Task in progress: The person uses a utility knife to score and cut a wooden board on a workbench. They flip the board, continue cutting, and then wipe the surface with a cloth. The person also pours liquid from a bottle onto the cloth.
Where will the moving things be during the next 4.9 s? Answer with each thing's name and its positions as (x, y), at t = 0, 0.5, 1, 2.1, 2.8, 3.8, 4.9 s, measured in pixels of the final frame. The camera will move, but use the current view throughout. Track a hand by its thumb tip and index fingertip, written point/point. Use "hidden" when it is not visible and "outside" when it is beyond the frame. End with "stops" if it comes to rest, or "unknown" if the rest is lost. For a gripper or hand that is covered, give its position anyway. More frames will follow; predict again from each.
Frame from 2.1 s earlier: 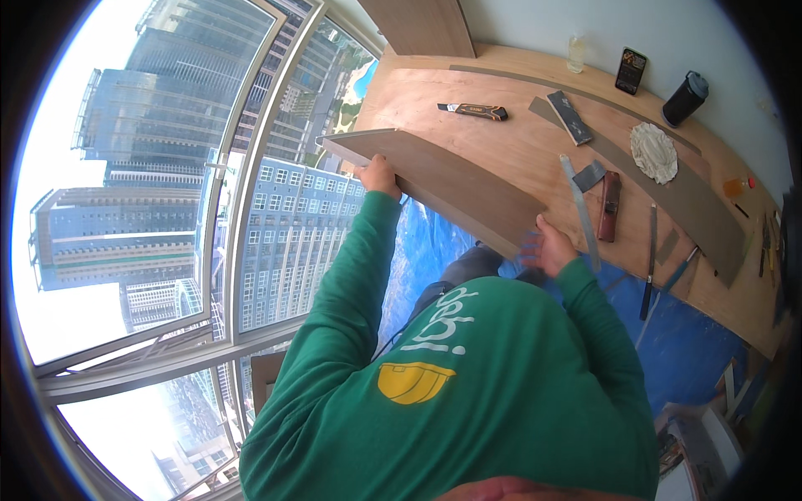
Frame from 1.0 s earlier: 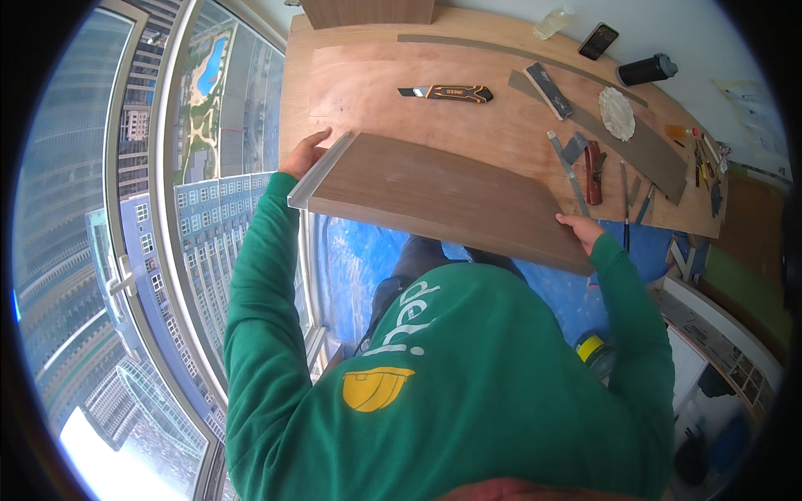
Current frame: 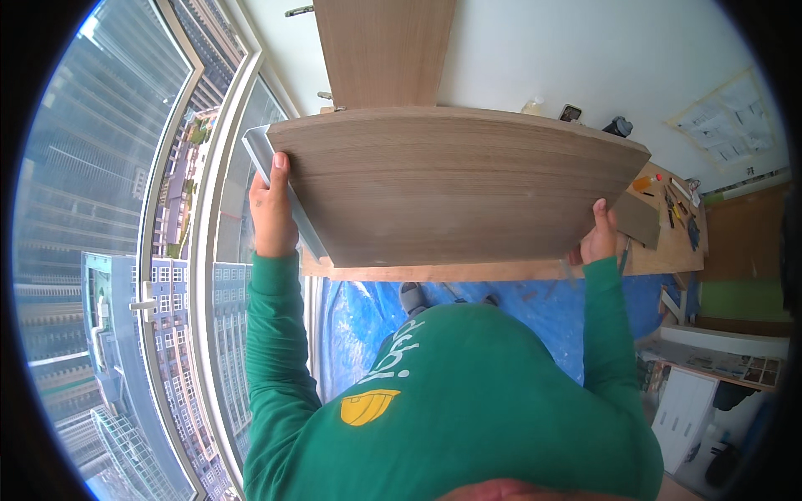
wooden cabinet door with metal trim: (451, 185) (437, 204) (431, 230) (453, 230) (458, 207) (418, 244) (431, 236)
left hand: (277, 153)/(290, 149) (289, 169)/(299, 170) (306, 200)/(314, 200) (417, 227)/(411, 204) (416, 244)/(397, 244) (373, 241)/(368, 251) (381, 210)/(325, 226)
right hand: (601, 200)/(597, 187) (596, 216)/(590, 202) (536, 241)/(541, 232) (525, 238)/(528, 235) (517, 212)/(522, 192) (501, 270)/(490, 240) (512, 237)/(506, 230)

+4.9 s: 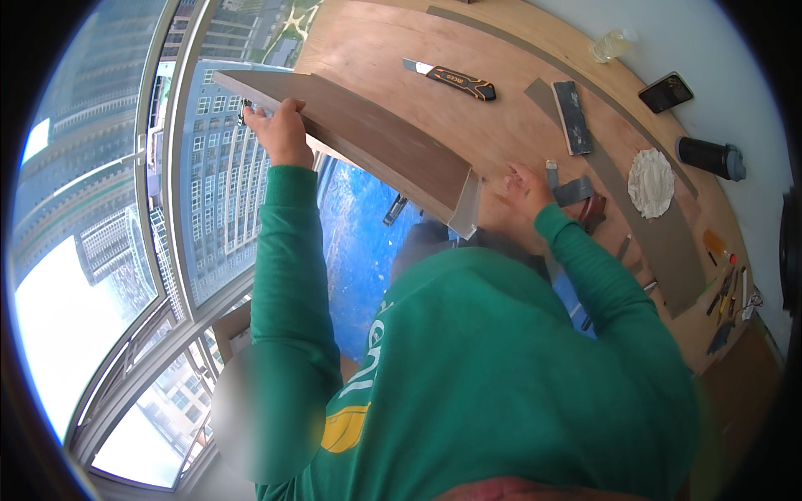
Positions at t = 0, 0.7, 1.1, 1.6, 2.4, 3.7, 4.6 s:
wooden cabinet door with metal trim: (370, 138) (368, 137) (366, 135) (372, 144) (356, 128) (360, 127) (374, 144)
black and orange utility knife: (454, 80) (438, 75) (440, 86) (439, 116) (337, 84) (355, 95) (477, 167)
left hand: (296, 100)/(250, 107) (271, 83)/(238, 84) (275, 79)/(236, 82) (282, 88)/(240, 91) (270, 56)/(274, 42) (278, 46)/(277, 42) (272, 54)/(275, 43)
right hand: (507, 180)/(508, 166) (459, 94)/(458, 70) (448, 105)/(452, 96) (444, 128)/(448, 133) (341, 87)/(347, 92) (360, 99)/(368, 104) (489, 177)/(497, 185)

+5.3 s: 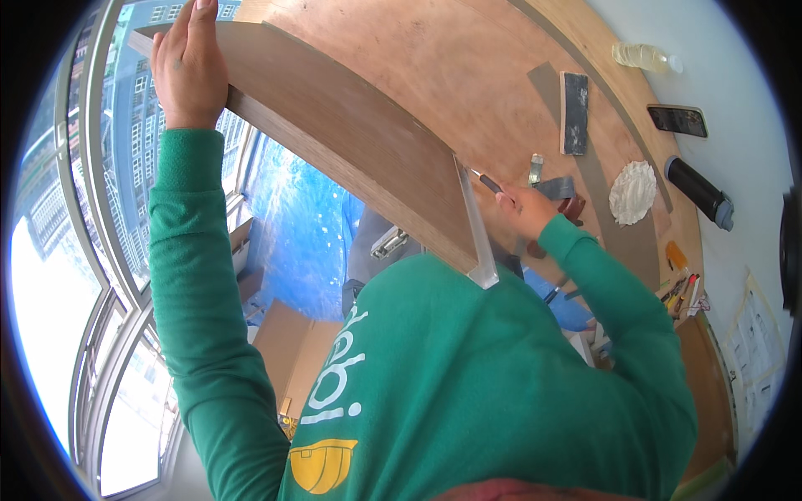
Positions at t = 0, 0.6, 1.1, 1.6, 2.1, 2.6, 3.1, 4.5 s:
wooden cabinet door with metal trim: (338, 135) (337, 137) (337, 150) (337, 151) (336, 153) (335, 129) (322, 117) (337, 133)
black and orange utility knife: (490, 184) (479, 164) (487, 184) (487, 188) (476, 178) (349, 62) (287, 32) (465, 155)
left hand: (199, 10)/outside (199, 13)/outside (184, 30)/(199, 8) (186, 35)/(198, 14) (185, 42)/(196, 20) (213, 8)/outside stops
right hand: (500, 195)/(500, 189) (485, 171)/(483, 160) (488, 188)/(484, 175) (489, 195)/(486, 179) (478, 184)/(475, 171) (356, 70)/(351, 63) (288, 34)/(297, 38) (467, 159)/(470, 164)

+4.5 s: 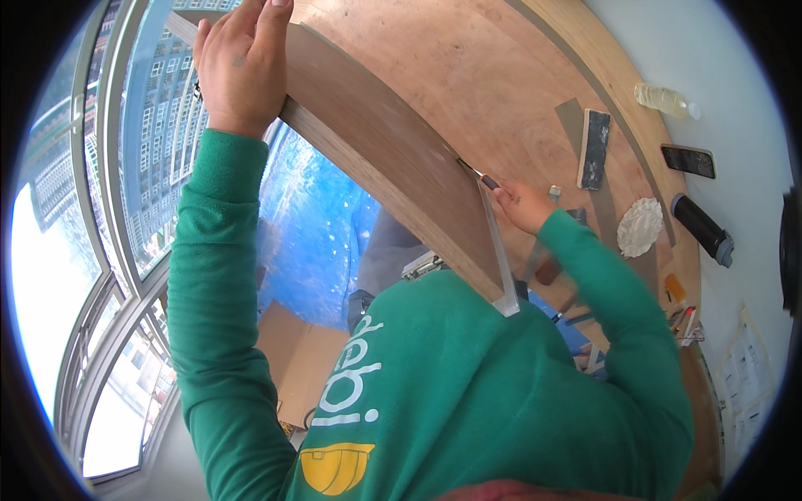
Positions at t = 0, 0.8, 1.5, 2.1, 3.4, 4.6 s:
wooden cabinet door with metal trim: (382, 153) (371, 133) (366, 130) (369, 149) (379, 154) (374, 153)
black and orange utility knife: (489, 182) (314, 31) (310, 30) (395, 93) (500, 205) (431, 125)
left hand: outside (274, 8)/outside (279, 4)/outside (270, 5)/outside (256, 8)/outside (264, 6)/outside
right hand: (491, 186)/(492, 191) (316, 33)/(327, 41) (313, 31)/(327, 37) (403, 100)/(414, 111) (503, 213)/(513, 221) (433, 130)/(438, 141)

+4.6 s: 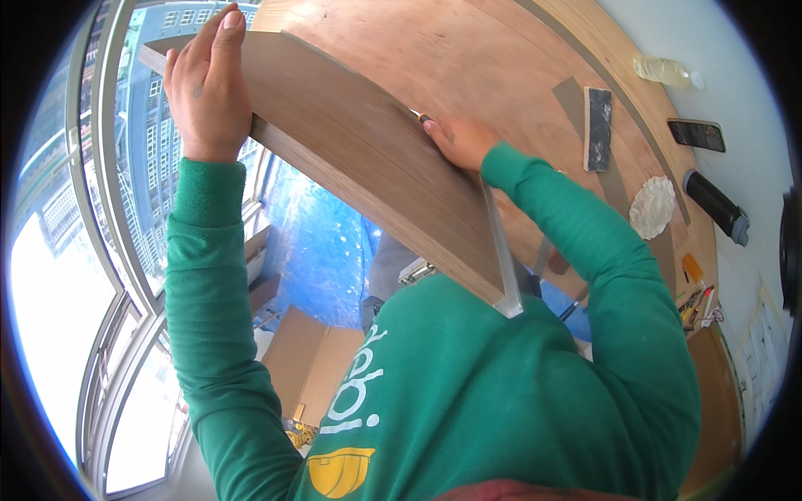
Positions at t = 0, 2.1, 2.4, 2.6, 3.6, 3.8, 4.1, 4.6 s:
wooden cabinet door with metal trim: (361, 155) (346, 164) (354, 156) (354, 157) (353, 159) (352, 159) (353, 161) (364, 163)
black and orange utility knife: (425, 119) (410, 109) (436, 119) (438, 121) (434, 130) (445, 138) (461, 152) (501, 189)
left hand: (226, 24)/(241, 4) (240, 38)/(239, 8) (238, 31)/outside (223, 29)/(239, 4) (225, 32)/(237, 8) (220, 36)/(235, 12) (214, 30)/(228, 9) (218, 30)/(230, 5)
right hand: (427, 124)/(435, 134) (412, 112)/(426, 122) (437, 126)/(449, 139) (441, 128)/(455, 139) (438, 135)/(451, 149) (447, 144)/(461, 156) (464, 159)/(479, 171) (505, 196)/(517, 204)

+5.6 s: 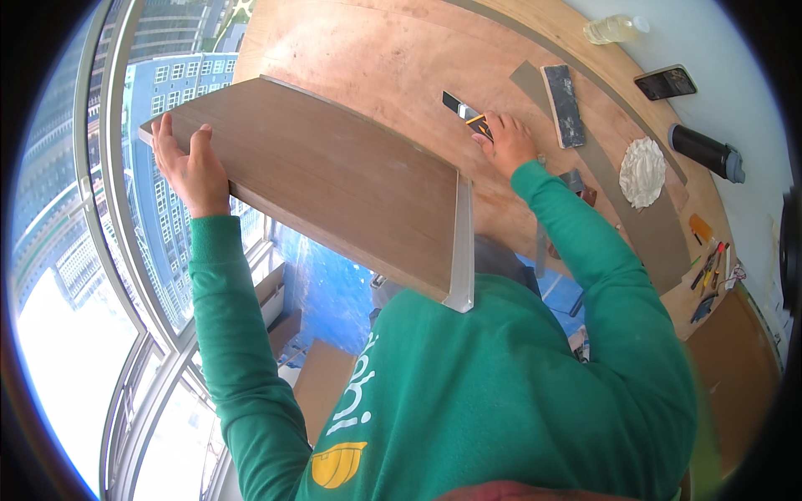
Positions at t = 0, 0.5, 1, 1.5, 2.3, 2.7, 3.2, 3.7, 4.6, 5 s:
wooden cabinet door with metal trim: (338, 185) (338, 183) (325, 162) (257, 167) (229, 179) (232, 174) (225, 177) (237, 171) (274, 164) (283, 161)
black and orange utility knife: (474, 120) (474, 122) (473, 188) (334, 154) (317, 166) (323, 170) (320, 171) (311, 161) (346, 157) (347, 180)
left hand: (201, 125)/(167, 112) (209, 127)/(182, 109) (232, 82)/(235, 74) (229, 124)/(249, 93) (211, 124)/(230, 122) (212, 120)/(235, 115) (201, 117)/(227, 113) (215, 107)/(239, 101) (249, 113)/(263, 100) (253, 112)/(264, 97)
right hand: (476, 136)/(487, 114) (475, 128)/(475, 119) (497, 154)/(453, 178) (321, 126)/(337, 154) (305, 143)/(323, 164) (311, 138)/(329, 169) (311, 125)/(319, 176) (310, 113)/(300, 150) (326, 211)/(349, 102) (313, 228)/(362, 110)

